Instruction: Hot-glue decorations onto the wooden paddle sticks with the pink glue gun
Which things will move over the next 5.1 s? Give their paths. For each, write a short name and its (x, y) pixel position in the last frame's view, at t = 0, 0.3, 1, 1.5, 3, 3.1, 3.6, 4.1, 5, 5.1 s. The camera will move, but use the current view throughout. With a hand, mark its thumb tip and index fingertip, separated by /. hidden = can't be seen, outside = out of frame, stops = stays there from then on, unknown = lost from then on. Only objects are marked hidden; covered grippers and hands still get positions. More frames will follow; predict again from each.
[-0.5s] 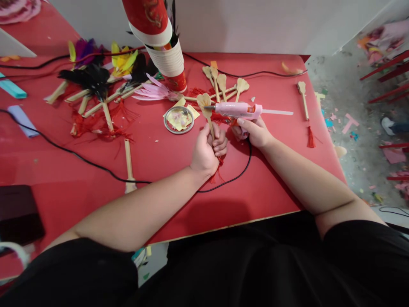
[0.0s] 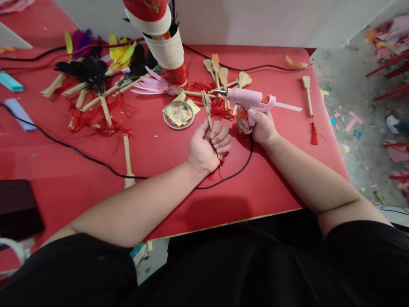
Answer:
pink hot glue gun: (251, 100) (243, 107) (241, 107) (241, 107) (242, 100) (236, 106) (243, 103) (247, 100) (248, 105) (247, 105)
right hand: (246, 107)/(245, 117) (239, 115)/(241, 120) (237, 116)/(234, 112) (238, 114)/(243, 124) (239, 112)/(243, 119) (238, 110)/(241, 119) (239, 111)/(245, 124) (242, 109)/(245, 118) (243, 115)/(245, 117) (243, 115)/(246, 120)

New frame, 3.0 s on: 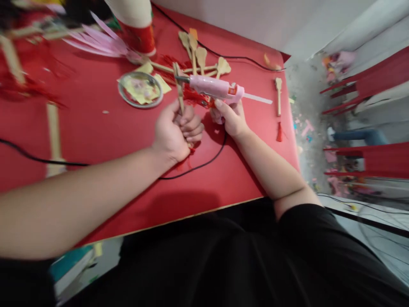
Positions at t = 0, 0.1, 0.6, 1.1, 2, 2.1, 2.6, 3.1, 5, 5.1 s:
pink hot glue gun: (217, 89) (210, 95) (218, 92) (222, 90) (223, 95) (221, 95) stops
right hand: (213, 100)/(217, 110) (211, 98)/(216, 110) (212, 99)/(219, 115) (216, 97)/(219, 110) (216, 104)/(219, 109) (216, 104)/(220, 112) (215, 104)/(218, 113) (215, 102)/(220, 112) (212, 103)/(213, 103) (212, 104)/(213, 103)

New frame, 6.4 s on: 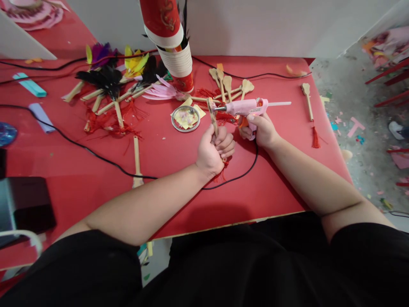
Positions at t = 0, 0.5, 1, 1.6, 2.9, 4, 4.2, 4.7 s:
left hand: (213, 123)/(212, 144) (215, 120)/(213, 143) (214, 120)/(213, 144) (214, 122)/(212, 145) (213, 120)/(213, 145) (211, 119)/(214, 143) (211, 117)/(214, 143) (211, 115)/(215, 144)
right hand: (244, 116)/(241, 126) (248, 118)/(248, 126) (245, 117)/(246, 118) (246, 117)/(245, 117) (246, 117)/(246, 114) (246, 123)/(252, 118) stops

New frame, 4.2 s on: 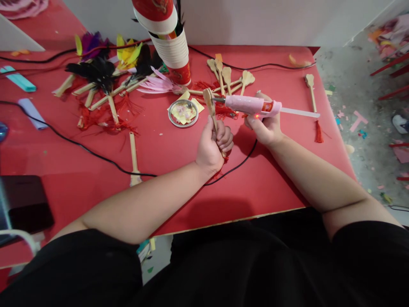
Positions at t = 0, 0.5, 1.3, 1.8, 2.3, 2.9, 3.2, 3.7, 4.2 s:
pink hot glue gun: (252, 106) (253, 107) (263, 96) (257, 104) (253, 103) (251, 100) stops
left hand: (210, 111)/(213, 139) (210, 109)/(214, 139) (215, 111)/(216, 142) (213, 112)/(213, 139) (214, 113)/(213, 140) (217, 114)/(213, 141) (216, 117)/(211, 139) stops
right hand: (245, 119)/(252, 113) (246, 121)/(252, 114) (258, 106)/(252, 99) (252, 115)/(249, 104) (251, 114)/(247, 111) (253, 106)/(245, 115) (250, 106)/(243, 112) (251, 107)/(244, 114) (249, 105)/(244, 110)

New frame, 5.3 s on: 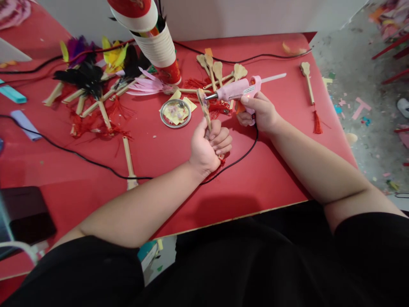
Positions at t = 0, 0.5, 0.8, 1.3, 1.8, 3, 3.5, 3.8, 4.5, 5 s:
right hand: (235, 96)/(239, 99) (239, 99)/(241, 105) (241, 98)/(242, 105) (241, 92)/(242, 96) (244, 99)/(240, 107) (234, 101)/(242, 101) (237, 100)/(244, 101) (234, 101)/(243, 101) (239, 98)/(246, 99) (238, 99)/(243, 101)

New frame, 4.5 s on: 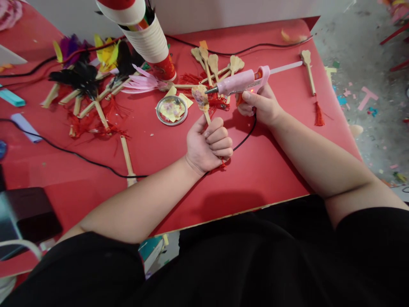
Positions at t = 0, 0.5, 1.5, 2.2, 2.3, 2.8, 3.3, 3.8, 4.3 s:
pink hot glue gun: (243, 82) (237, 86) (237, 85) (233, 87) stops
right hand: (235, 91)/(243, 92) (233, 92)/(240, 95) (232, 92)/(242, 97) (229, 94)/(240, 100) (226, 95)/(240, 100) (226, 94)/(241, 101) (224, 103)/(239, 102) (234, 95)/(241, 105) (228, 97)/(239, 103)

